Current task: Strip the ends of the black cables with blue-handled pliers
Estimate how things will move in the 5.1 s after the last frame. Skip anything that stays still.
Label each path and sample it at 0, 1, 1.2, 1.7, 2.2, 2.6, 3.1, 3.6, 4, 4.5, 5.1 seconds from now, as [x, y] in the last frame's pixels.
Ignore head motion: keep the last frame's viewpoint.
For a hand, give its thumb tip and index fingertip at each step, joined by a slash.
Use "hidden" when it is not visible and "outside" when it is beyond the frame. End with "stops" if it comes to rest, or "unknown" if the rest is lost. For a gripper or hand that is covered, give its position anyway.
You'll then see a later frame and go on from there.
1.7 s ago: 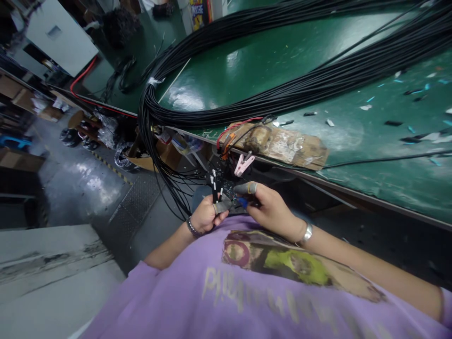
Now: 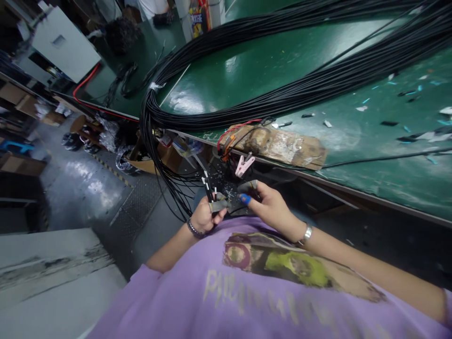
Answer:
bunch of black cables with stripped ends: [210, 195] [211, 195] [211, 195] [210, 197] [210, 197] [210, 194] [208, 179] [212, 178] [213, 178] [210, 182] [212, 192]
small dark cutting pliers: [254, 195] [247, 198] [246, 199] [241, 190] [244, 198] [248, 187] [255, 178] [253, 178] [253, 179] [257, 184] [248, 186]
left hand: [228, 202]/[223, 205] [228, 201]/[224, 203] [228, 201]/[225, 204] [225, 205]/[226, 206] [222, 203]/[225, 207] [229, 204]/[225, 205] [231, 180]/[228, 183] [235, 181]/[230, 184] [235, 181]/[229, 186] [228, 185]/[227, 187] [226, 198]/[224, 203]
right hand: [241, 196]/[240, 196] [234, 202]/[231, 194] [234, 200]/[233, 200] [231, 197]/[238, 199] [228, 203]/[232, 205] [236, 195]/[247, 200] [248, 155]/[244, 170] [247, 154]/[244, 170] [246, 154]/[245, 171] [253, 161]/[243, 181] [231, 189]/[235, 192]

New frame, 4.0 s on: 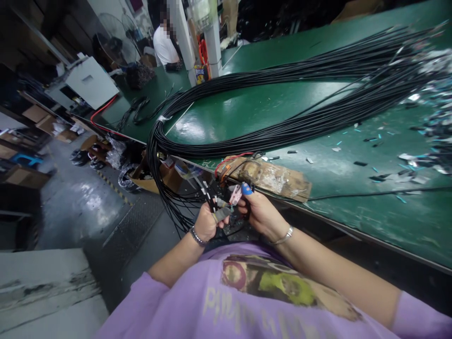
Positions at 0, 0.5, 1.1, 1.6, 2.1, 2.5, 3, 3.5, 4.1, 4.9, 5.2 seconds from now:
bunch of black cables with stripped ends: [211, 203] [208, 207] [210, 217] [209, 223] [201, 212] [209, 201] [212, 202] [203, 210] [206, 213] [207, 215] [202, 211]
small dark cutting pliers: [248, 207] [252, 212] [243, 213] [243, 213] [254, 214] [248, 205] [246, 207] [244, 212] [242, 211] [247, 216] [266, 221]
left hand: [231, 208]/[227, 212] [225, 212]/[224, 213] [223, 224]/[222, 229] [232, 234]/[225, 234] [220, 215]/[218, 217] [229, 206]/[225, 209] [232, 207]/[227, 211] [220, 214]/[219, 217] [225, 217]/[221, 224] [228, 220]/[221, 223] [218, 214]/[217, 220]
right hand: [241, 184]/[241, 199] [247, 191]/[239, 208] [227, 216]/[232, 219] [226, 220]/[228, 217] [240, 194]/[236, 206] [243, 185]/[236, 199] [241, 182]/[235, 195] [230, 214]/[228, 215] [226, 220]/[234, 221] [228, 224]/[239, 225] [247, 226]/[257, 229]

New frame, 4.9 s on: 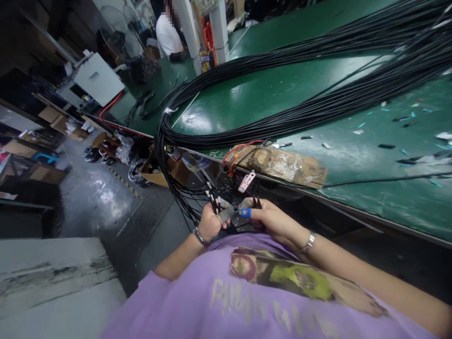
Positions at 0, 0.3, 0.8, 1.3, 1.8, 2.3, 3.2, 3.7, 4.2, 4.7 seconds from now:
bunch of black cables with stripped ends: [215, 204] [210, 201] [212, 199] [227, 206] [232, 212] [223, 211] [232, 221] [222, 216] [220, 211] [222, 211]
small dark cutting pliers: [256, 204] [276, 209] [286, 210] [242, 219] [243, 216] [258, 210] [260, 205] [260, 207] [263, 216] [261, 208]
left hand: [236, 208]/[229, 212] [226, 203]/[225, 209] [226, 201]/[233, 204] [241, 229]/[238, 203] [241, 231]/[248, 210] [232, 219]/[236, 237] [248, 228]/[233, 238] [244, 222]/[233, 231] [240, 217]/[228, 228] [243, 216]/[237, 230]
right hand: [237, 212]/[247, 213] [256, 214]/[266, 217] [261, 214]/[267, 216] [241, 224]/[235, 222] [239, 219]/[238, 217] [243, 212]/[245, 211] [243, 209]/[246, 207] [242, 213]/[250, 213] [251, 217]/[240, 206] [244, 213]/[245, 202]

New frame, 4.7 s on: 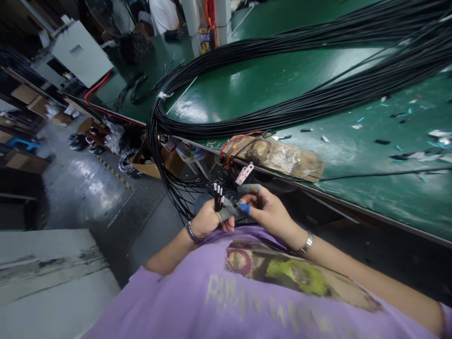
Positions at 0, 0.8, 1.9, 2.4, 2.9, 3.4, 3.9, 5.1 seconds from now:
bunch of black cables with stripped ends: [218, 202] [210, 194] [199, 232] [174, 242] [205, 207] [226, 215] [232, 223] [221, 205]
small dark cutting pliers: [257, 201] [324, 227] hidden hidden [296, 229] [258, 213] [264, 204] [267, 202]
left hand: [239, 208]/[231, 221] [226, 199]/[226, 207] [197, 238]/[199, 232] [172, 247]/[174, 246] [224, 215]/[226, 220] [240, 217]/[234, 219] [229, 222]/[234, 219] [245, 209]/[231, 214]
right hand: [239, 205]/[241, 194] [328, 228]/[311, 226] unknown

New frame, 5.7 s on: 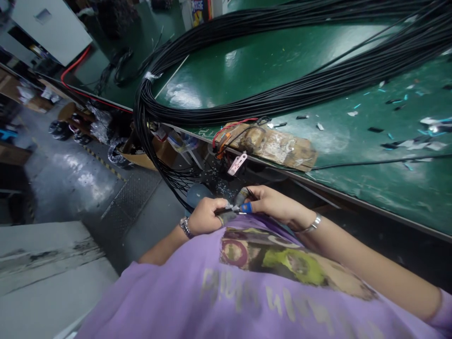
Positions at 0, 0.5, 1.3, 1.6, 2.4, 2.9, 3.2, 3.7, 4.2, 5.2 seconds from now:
bunch of black cables with stripped ends: [220, 211] [218, 207] [216, 199] [221, 212] [220, 208] [219, 207] [222, 210] [222, 213] [209, 203] [214, 207]
small dark cutting pliers: [250, 196] [253, 191] [253, 195] [249, 195] [254, 198] [251, 200] [249, 216] [251, 200] [242, 196] [237, 199]
left hand: [237, 217]/[225, 219] [240, 215]/[227, 214] [236, 210]/[228, 213] [243, 223]/[229, 220] [231, 210]/[224, 213] [238, 211]/[228, 212] [234, 212]/[228, 216] [235, 215]/[226, 219] [230, 206]/[222, 213] [235, 219]/[223, 218]
right hand: [239, 210]/[242, 205] [241, 202]/[243, 200] [237, 209]/[236, 200] [235, 210]/[237, 203] [239, 202]/[242, 201] [247, 204]/[239, 201] [252, 213]/[242, 217] [239, 210]/[244, 206] [228, 202]/[235, 199] [226, 211]/[233, 212]

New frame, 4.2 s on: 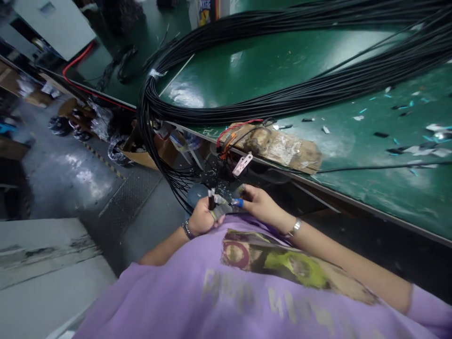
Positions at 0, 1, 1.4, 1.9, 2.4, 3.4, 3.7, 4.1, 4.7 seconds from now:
bunch of black cables with stripped ends: [212, 202] [216, 207] [205, 190] [210, 197] [214, 206] [203, 178] [209, 170] [211, 169] [214, 172]
small dark cutting pliers: [246, 197] [240, 200] [242, 193] [244, 203] [246, 190] [257, 166] [254, 172] [249, 176] [252, 179]
left hand: [233, 206]/[224, 214] [238, 219]/[225, 219] [223, 195]/[217, 203] [227, 207]/[219, 212] [237, 218]/[224, 215] [225, 184]/[223, 185] [229, 179]/[227, 179] [231, 180]/[229, 181] [232, 182]/[230, 184]
right hand: [231, 202]/[238, 199] [230, 211]/[236, 213] [231, 201]/[224, 186] [229, 211]/[233, 213] [235, 202]/[241, 202] [244, 157]/[245, 175] [246, 159]/[244, 177] [250, 154]/[241, 173] [253, 155]/[241, 175]

